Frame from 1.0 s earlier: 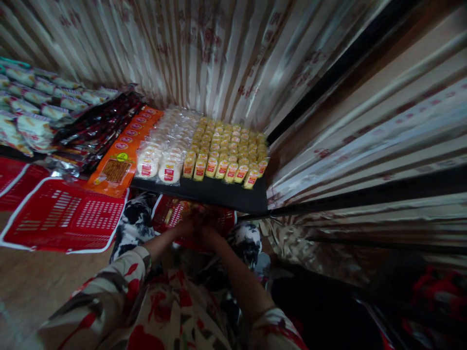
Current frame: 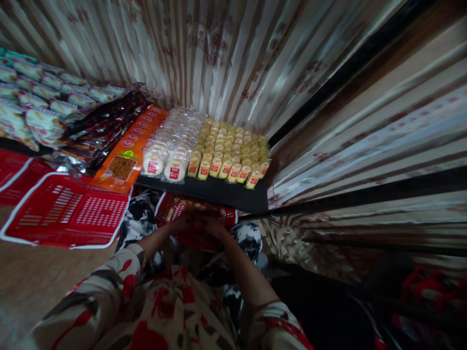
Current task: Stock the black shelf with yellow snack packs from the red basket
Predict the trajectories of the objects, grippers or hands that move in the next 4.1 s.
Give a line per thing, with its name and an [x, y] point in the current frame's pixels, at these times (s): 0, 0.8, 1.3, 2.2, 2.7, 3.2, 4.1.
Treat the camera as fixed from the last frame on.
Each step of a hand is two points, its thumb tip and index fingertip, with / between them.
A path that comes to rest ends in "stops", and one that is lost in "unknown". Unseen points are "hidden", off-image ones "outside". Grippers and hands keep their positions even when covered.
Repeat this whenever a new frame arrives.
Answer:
yellow snack pack with red label: hidden [203, 215] [216, 189] [214, 172] [214, 172] [214, 171] [216, 167]
left hand: [190, 227]/[195, 226] [198, 226]/[201, 222] [209, 197]/[208, 190] [207, 190]/[215, 181] [208, 187]/[215, 179] [212, 177]/[208, 163] [213, 176]/[210, 163]
right hand: [202, 222]/[199, 224] [205, 215]/[204, 211] [216, 197]/[217, 191] [218, 181]/[218, 179] [218, 179]/[218, 177] [220, 175]/[230, 166] [217, 175]/[224, 163]

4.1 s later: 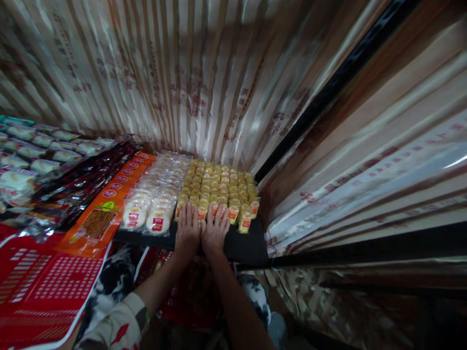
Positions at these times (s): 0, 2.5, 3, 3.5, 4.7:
right hand: [203, 220]/[211, 207] [176, 248]/[180, 244] [185, 252]/[184, 245] [185, 277]/[179, 277] [213, 238]/[215, 233]

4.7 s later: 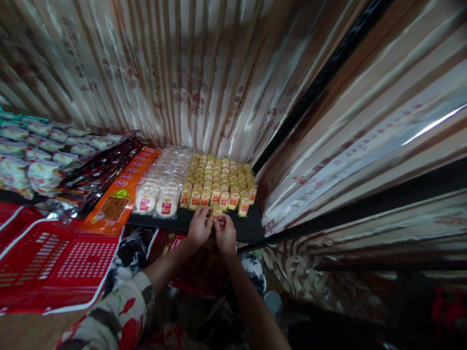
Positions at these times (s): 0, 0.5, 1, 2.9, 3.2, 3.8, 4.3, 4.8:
yellow snack pack with red label: hidden hidden hidden hidden hidden hidden [192, 245] [199, 233]

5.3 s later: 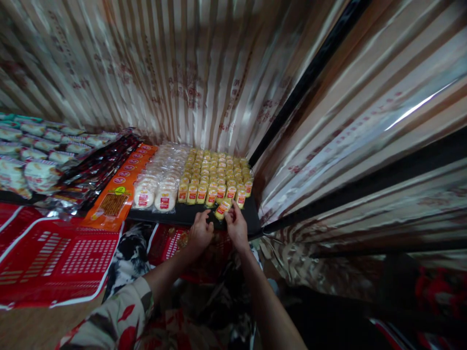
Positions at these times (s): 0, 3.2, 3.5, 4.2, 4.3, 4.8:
yellow snack pack with red label: [223, 208] [221, 199] stops
yellow snack pack with red label: hidden hidden [191, 235] [198, 238] [202, 235] [218, 220]
left hand: [211, 223]/[211, 212] [187, 250]/[191, 242] [185, 245]/[186, 238] [194, 246]/[194, 243] [198, 248]/[199, 245] [216, 234]/[212, 231]

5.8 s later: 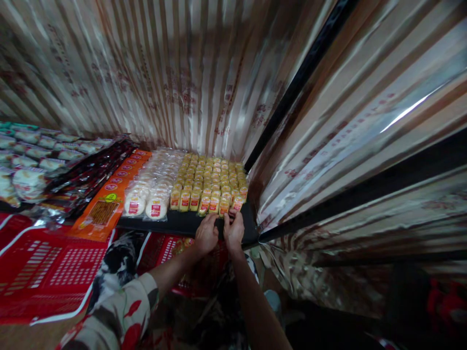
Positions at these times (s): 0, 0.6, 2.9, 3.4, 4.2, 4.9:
yellow snack pack with red label: hidden hidden hidden hidden [194, 249] [227, 230]

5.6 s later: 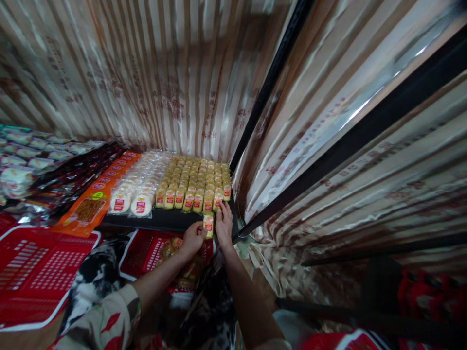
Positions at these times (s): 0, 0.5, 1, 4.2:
yellow snack pack with red label: [208, 226] [217, 213] [226, 208] [239, 204]
left hand: [205, 230]/[207, 226] [215, 223]/[216, 218] [224, 215]/[226, 211] unknown
right hand: [220, 210]/[220, 203] [222, 223]/[225, 214] [227, 215]/[233, 206] unknown

